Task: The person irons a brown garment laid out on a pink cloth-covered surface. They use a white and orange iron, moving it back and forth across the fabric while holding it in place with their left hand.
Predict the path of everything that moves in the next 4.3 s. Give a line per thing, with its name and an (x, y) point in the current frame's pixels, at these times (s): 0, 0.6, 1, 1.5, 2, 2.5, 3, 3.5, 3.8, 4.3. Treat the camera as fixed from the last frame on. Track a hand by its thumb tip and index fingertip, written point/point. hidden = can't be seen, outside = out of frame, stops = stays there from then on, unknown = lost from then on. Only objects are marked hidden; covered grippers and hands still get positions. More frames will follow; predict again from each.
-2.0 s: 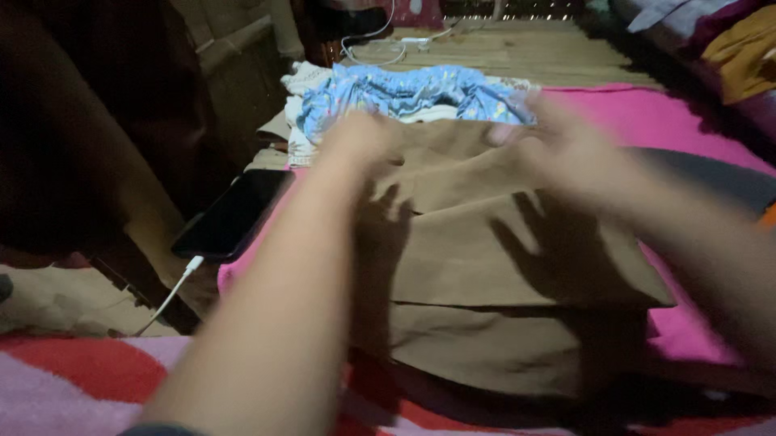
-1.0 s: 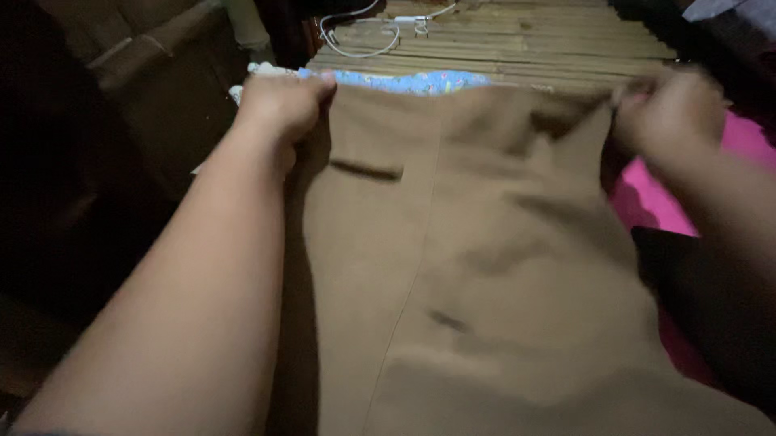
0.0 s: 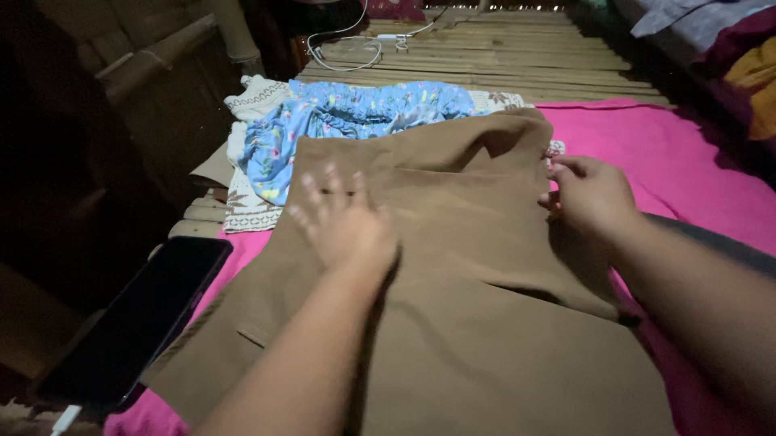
brown garment: (443, 297) (446, 273) (426, 273) (402, 275) (326, 322) (416, 348) stops
white and orange iron: (727, 248) (727, 248) (727, 248) (727, 248) (572, 287) (689, 311) (594, 368) outside outside outside
left hand: (383, 209)/(356, 171) (378, 162)/(359, 139) (385, 192)/(366, 163) (402, 233)/(377, 194) (472, 322)/(454, 283) (391, 282)/(373, 248) (369, 315)/(348, 271) (382, 322)/(372, 276) (405, 329)/(385, 276) (400, 332)/(384, 283)
right hand: (554, 166)/(546, 166) (585, 125)/(596, 125) (456, 178)/(475, 142) (496, 188)/(500, 164) (601, 283)/(597, 276) (707, 273)/(735, 257) (575, 233)/(578, 161) (563, 287)/(560, 235) (565, 305)/(587, 272) (550, 298)/(552, 270)

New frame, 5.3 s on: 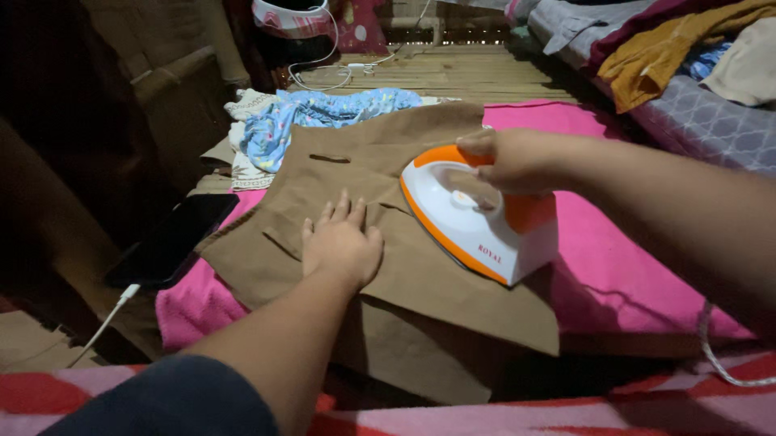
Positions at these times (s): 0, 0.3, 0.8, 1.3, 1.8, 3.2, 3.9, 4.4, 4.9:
white and orange iron: (479, 212) (492, 224) (495, 206) (521, 229) (496, 221) (474, 242) (451, 239) (451, 237) (505, 245)
left hand: (373, 229)/(360, 196) (379, 231)/(372, 204) (378, 231)/(369, 208) (376, 231)/(369, 210) (371, 228)/(357, 205) (344, 226)/(326, 216) (343, 227)/(323, 217) (342, 227)/(323, 216) (318, 227)/(292, 207)
right hand: (488, 186)/(468, 154) (492, 186)/(471, 159) (496, 168)/(486, 149) (524, 222)/(498, 161) (475, 183)/(499, 146) (470, 220)/(448, 179) (447, 200)/(422, 166) (447, 203)/(434, 164) (501, 213)/(482, 173)

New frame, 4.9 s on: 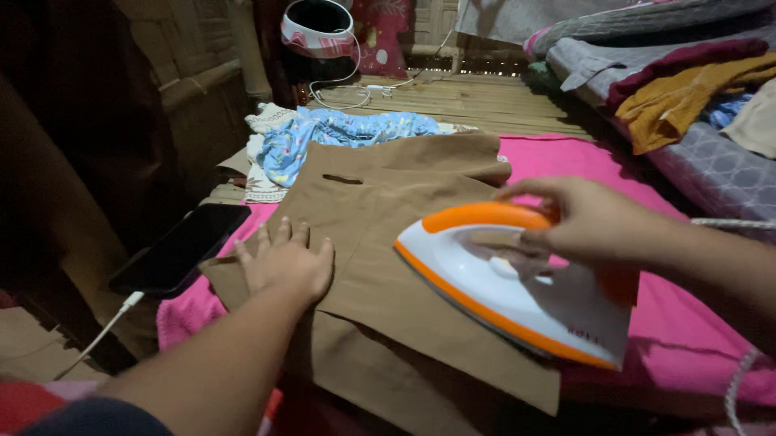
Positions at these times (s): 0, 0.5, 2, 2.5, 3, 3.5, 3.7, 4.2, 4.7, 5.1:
white and orange iron: (521, 281) (419, 249) (411, 256) (459, 257) (567, 263) (441, 242) (439, 261) (528, 253) (554, 259) (554, 259)
left hand: (326, 244)/(301, 221) (281, 250)/(283, 229) (318, 242)/(311, 233) (316, 244)/(312, 237) (314, 245)/(309, 237) (354, 228)/(339, 216) (357, 247)/(346, 231) (360, 246)/(346, 228) (355, 246)/(325, 225) (353, 248)/(318, 227)
right hand: (515, 245)/(497, 204) (414, 236)/(394, 186) (393, 213)/(376, 182) (449, 214)/(434, 183) (551, 220)/(543, 192) (419, 188)/(418, 153) (424, 212)/(412, 187) (527, 209)/(509, 180) (544, 212)/(541, 183) (537, 223)/(540, 184)

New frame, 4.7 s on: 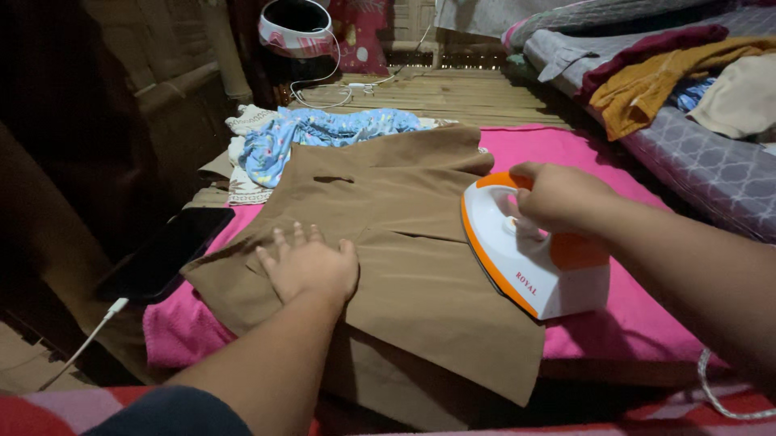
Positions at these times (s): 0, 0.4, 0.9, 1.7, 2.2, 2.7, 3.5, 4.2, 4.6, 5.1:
white and orange iron: (533, 246) (533, 245) (533, 247) (541, 265) (523, 240) (521, 245) (514, 231) (514, 245) (498, 213) (523, 236)
right hand: (521, 200)/(518, 172) (515, 212)/(517, 174) (506, 209)/(518, 174) (539, 240)/(521, 188) (512, 210)/(501, 164) (499, 210)/(503, 180) (509, 210)/(525, 183) (500, 219)/(523, 186) (498, 199)/(509, 174) (522, 200)/(525, 171)

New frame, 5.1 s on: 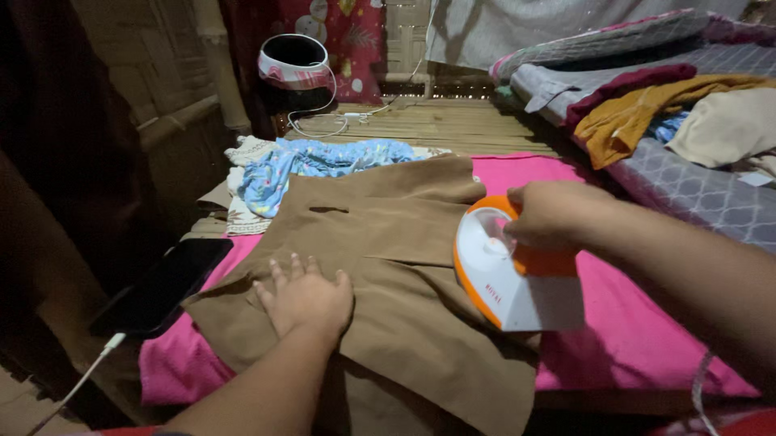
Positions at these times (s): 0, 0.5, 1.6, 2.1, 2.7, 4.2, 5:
white and orange iron: (515, 264) (519, 194) (497, 261) (486, 247) (494, 272) (492, 263) (481, 245)
left hand: (338, 276)/(306, 257) (378, 292)/(389, 269) (369, 278)/(345, 253) stops
right hand: (513, 230)/(516, 202) (522, 163)/(523, 124) (484, 236)/(491, 213) (467, 214)/(483, 201) (476, 241)/(487, 217) (485, 244)/(485, 205) (484, 234)/(485, 191)

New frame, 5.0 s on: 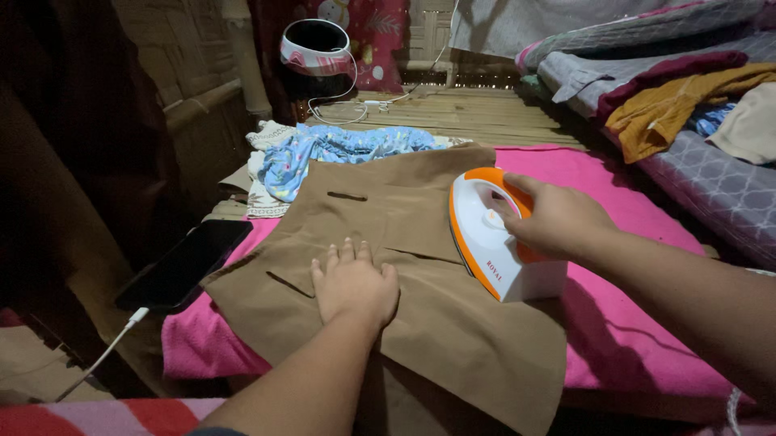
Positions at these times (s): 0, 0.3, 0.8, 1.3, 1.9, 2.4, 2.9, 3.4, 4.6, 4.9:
white and orange iron: (504, 235) (504, 234) (479, 205) (462, 240) (417, 251) (424, 259) (516, 277) (465, 244) (395, 262) (460, 300)
left hand: (384, 266)/(359, 241) (383, 266)/(358, 241) (381, 259)/(353, 230) (305, 263)/(297, 244) (303, 264)/(294, 247) (300, 263)/(294, 250) (299, 266)/(293, 249) (295, 265)/(289, 253) stops
right hand: (509, 223)/(511, 179) (506, 221)/(511, 178) (504, 190)/(491, 145) (491, 228)/(467, 183) (449, 238)/(424, 190) (425, 252)/(428, 197) (542, 265)/(520, 211) (501, 221)/(466, 167) (418, 244)/(388, 193) (491, 276)/(453, 222)

